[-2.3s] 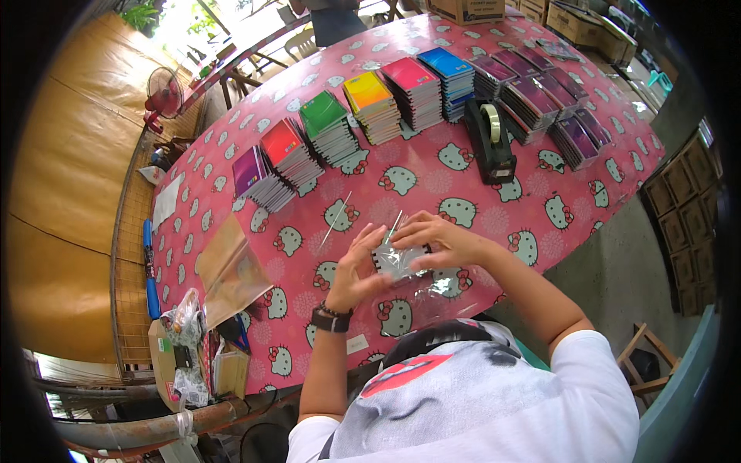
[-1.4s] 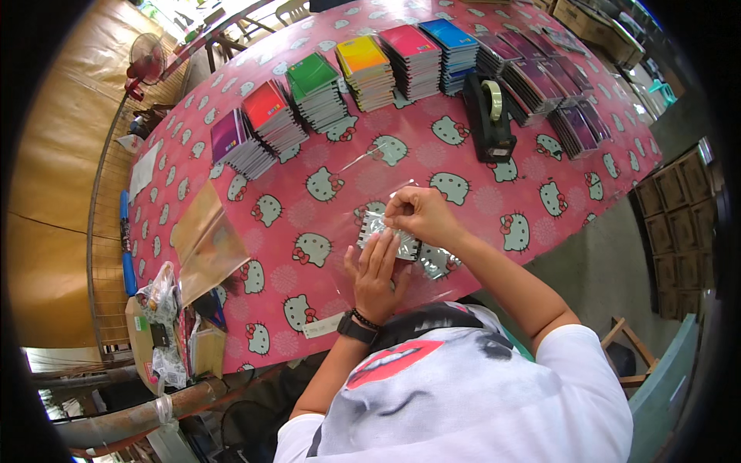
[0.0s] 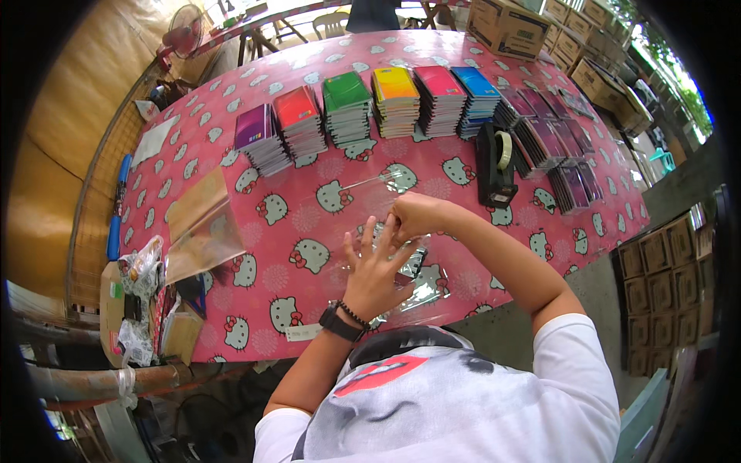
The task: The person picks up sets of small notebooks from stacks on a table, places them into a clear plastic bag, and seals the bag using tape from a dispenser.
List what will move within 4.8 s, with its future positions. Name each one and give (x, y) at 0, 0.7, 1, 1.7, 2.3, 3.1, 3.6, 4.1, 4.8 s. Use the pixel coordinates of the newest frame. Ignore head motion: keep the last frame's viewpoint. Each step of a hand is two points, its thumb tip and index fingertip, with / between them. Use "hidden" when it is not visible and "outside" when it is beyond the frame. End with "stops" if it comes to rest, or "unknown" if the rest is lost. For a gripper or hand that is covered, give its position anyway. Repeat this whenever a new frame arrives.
plastic-wrapped notebook set with purple cover: (399, 257) (408, 250) (512, 240) (552, 189) stops
clear plastic bag: hidden hidden (415, 222) (350, 233) (327, 258) (336, 235) stops
purple spiral notebook: (252, 125) (252, 125) (252, 125) (252, 125) (252, 125) (242, 142) (329, 251) (335, 254) (341, 254)
left hand: (406, 289)/(416, 242) (409, 269)/(415, 217) (513, 223)/(494, 179) (366, 285)/(343, 257) (333, 267)/(324, 240) (321, 253)/(289, 232) (326, 242)/(326, 235) (331, 251)/(330, 241) (336, 250)/(334, 242)
right hand: (391, 251)/(399, 231) (418, 256)/(414, 243) (524, 248)/(529, 232) (546, 193)/(551, 179) (372, 266)/(361, 246) (257, 170)/(248, 163) (297, 132)/(290, 118) (293, 127)/(286, 121) (288, 135)/(289, 116)

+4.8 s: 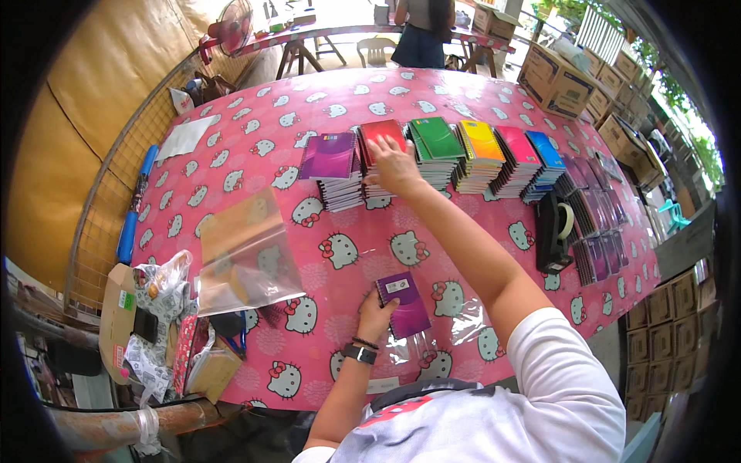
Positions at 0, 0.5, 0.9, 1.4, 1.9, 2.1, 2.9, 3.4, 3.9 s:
purple spiral notebook: (403, 304) (395, 313) (395, 314) (393, 309) (376, 295) (381, 297) (386, 309) hidden hidden
red spiral notebook: (383, 140) (404, 287) (403, 293) (405, 293) (401, 304) (400, 309) (395, 326) hidden hidden
green spiral notebook: (435, 139) (435, 139) (427, 134) (431, 146) (404, 295) (412, 297) (411, 295) (420, 311) (413, 309)
yellow spiral notebook: (482, 141) (482, 141) (482, 141) (482, 141) (482, 141) (474, 138) (481, 162) (397, 295) (405, 294)
left hand: (395, 299)/(392, 289) (386, 292)/(384, 288) (390, 299)/(384, 290) (388, 294)/(385, 286) (395, 296)/(385, 286) (404, 298)/(386, 289) (394, 290)/(382, 285) (395, 295)/(382, 283) (394, 300)/(374, 284)
right hand: (362, 169)/(366, 148) (434, 284)/(435, 276) (414, 163)/(410, 149) (458, 154)/(462, 154) (432, 269)/(441, 261) (466, 158)/(477, 142) (494, 180)/(502, 171) (491, 183)/(494, 183) (505, 146)/(515, 143)

